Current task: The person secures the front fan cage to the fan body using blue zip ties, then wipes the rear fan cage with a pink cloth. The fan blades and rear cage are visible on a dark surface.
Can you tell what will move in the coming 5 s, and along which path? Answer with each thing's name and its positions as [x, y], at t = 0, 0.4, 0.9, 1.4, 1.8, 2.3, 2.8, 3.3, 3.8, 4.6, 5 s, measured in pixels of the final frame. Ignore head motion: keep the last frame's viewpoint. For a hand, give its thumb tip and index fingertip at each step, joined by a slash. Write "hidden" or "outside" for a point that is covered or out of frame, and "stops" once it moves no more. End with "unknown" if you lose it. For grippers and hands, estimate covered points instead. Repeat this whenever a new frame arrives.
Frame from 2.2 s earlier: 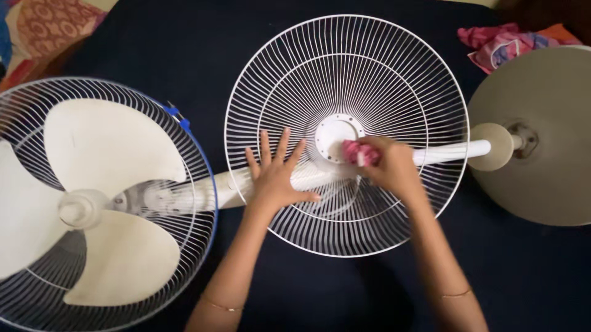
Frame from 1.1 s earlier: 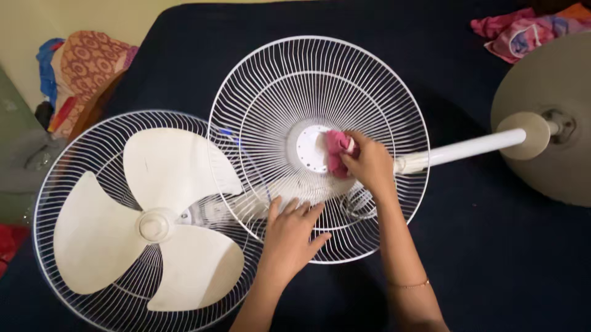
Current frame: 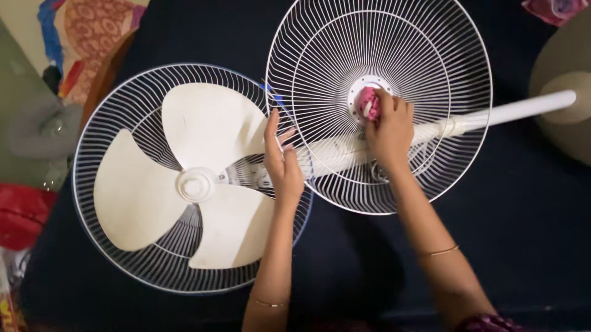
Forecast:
white wire fan cage: [375, 100] [361, 108] [396, 120] [395, 118] [401, 118] [408, 119] [404, 113] [409, 113] [404, 112] [358, 89] [375, 108]
pink cleaning cloth: [369, 103] [345, 135] [344, 162] [338, 163] [376, 176] [403, 172] [436, 145] [429, 141] [432, 137] [324, 106] [341, 82]
left hand: [289, 155]/[274, 117] [274, 143]/[252, 124] [289, 147]/[282, 122] [293, 151]/[292, 123] [297, 156]/[305, 137] [395, 203]/[388, 159] [394, 198]/[388, 152] [351, 122]/[336, 97] [308, 113]/[303, 98] [262, 137]/[245, 114] [270, 139]/[258, 117]
right hand: [370, 122]/[378, 92] [345, 141]/[337, 117] [350, 171]/[332, 150] [340, 171]/[331, 144] [377, 185]/[372, 162] [406, 178]/[404, 155] [437, 151]/[443, 130] [423, 149]/[436, 126] [430, 148]/[436, 119] [329, 113]/[323, 101] [346, 91]/[348, 71]

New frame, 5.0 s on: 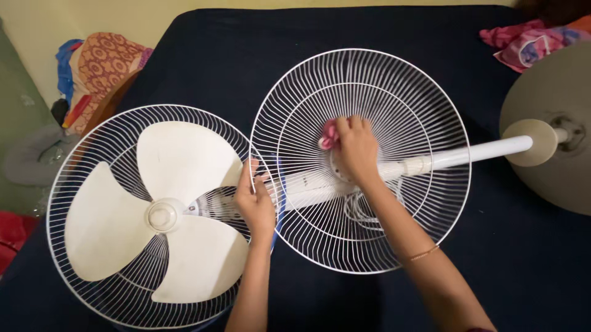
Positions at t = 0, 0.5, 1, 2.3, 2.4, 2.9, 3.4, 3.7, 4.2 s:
white wire fan cage: [358, 161] [358, 162] [353, 131] [345, 126] [344, 125] [362, 141] [367, 187] [362, 216] [366, 212]
pink cleaning cloth: [330, 135] [307, 161] [306, 133] [304, 135] [302, 136] [314, 141] [353, 179] [360, 215] [352, 217]
white three-blade pedestal fan: [163, 216] [163, 216] [163, 216] [163, 216] [163, 216] [171, 202] [181, 224] [178, 257] [207, 272]
left hand: [260, 181]/[251, 160] [260, 180]/[254, 162] [259, 152]/[248, 128] [286, 163]/[275, 144] [284, 163]/[277, 145] [282, 177]/[247, 149] [273, 189]/[286, 179] [270, 216]/[277, 199] [324, 235]/[323, 198]
right hand: [335, 143]/[337, 126] [307, 174]/[307, 148] [310, 142]/[304, 119] [307, 147]/[293, 122] [306, 146]/[295, 123] [321, 152]/[310, 132] [364, 193]/[354, 170] [362, 222]/[365, 203] [350, 225]/[353, 207]

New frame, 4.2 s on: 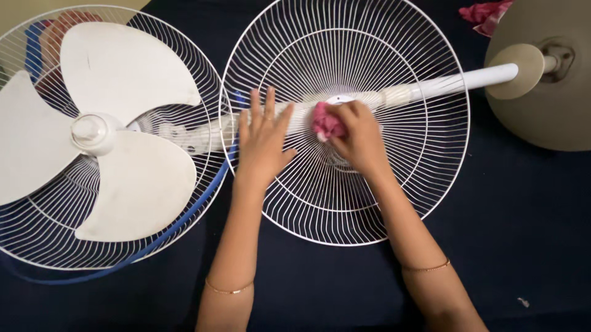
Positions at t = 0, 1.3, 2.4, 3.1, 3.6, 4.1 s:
white wire fan cage: [344, 117] [350, 121] [358, 113] [346, 116] [344, 129] [345, 126]
pink cleaning cloth: [327, 122] [309, 162] [305, 155] [321, 141] [297, 163] [323, 161]
left hand: [295, 153]/[291, 103] [296, 158]/[296, 113] [253, 115]/[249, 112] [247, 160]/[223, 137] [240, 118]/[233, 100] [296, 151]/[297, 115]
right hand: [325, 135]/[327, 108] [314, 169]/[302, 146] [306, 164]/[299, 153] [322, 148]/[316, 131] [303, 173]/[288, 154] [322, 163]/[316, 155]

